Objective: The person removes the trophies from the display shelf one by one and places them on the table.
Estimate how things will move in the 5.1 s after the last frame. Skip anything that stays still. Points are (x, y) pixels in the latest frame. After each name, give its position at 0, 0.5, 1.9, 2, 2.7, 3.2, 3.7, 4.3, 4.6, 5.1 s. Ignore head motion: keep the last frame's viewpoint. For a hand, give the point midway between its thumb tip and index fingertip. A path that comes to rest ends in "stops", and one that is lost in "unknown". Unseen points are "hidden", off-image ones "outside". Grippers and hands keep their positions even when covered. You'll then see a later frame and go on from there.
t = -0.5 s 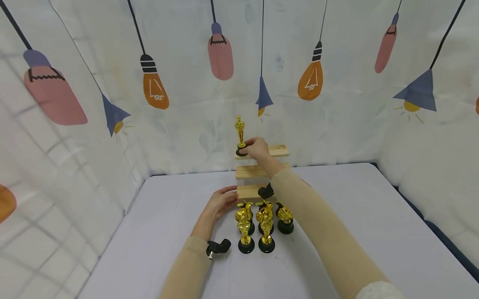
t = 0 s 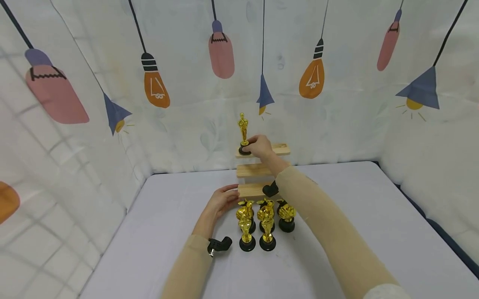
gold statuette trophy with black base: (244, 135) (253, 128) (287, 135) (288, 137) (294, 159) (301, 167) (306, 175) (316, 187) (317, 199) (308, 219)
right hand: (237, 145) (245, 139) (278, 148) (280, 151) (286, 173) (292, 183) (297, 191) (305, 204) (307, 216) (299, 234)

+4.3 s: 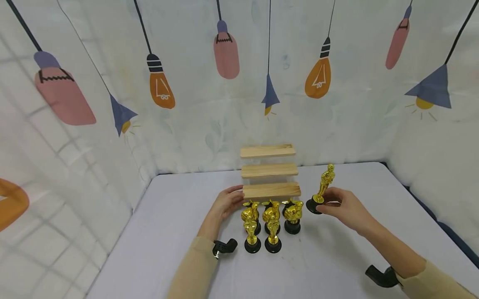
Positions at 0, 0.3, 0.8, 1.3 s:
gold statuette trophy with black base: (323, 189) (324, 201) (314, 221) (304, 229)
right hand: (311, 206) (313, 218) (305, 236) (297, 243)

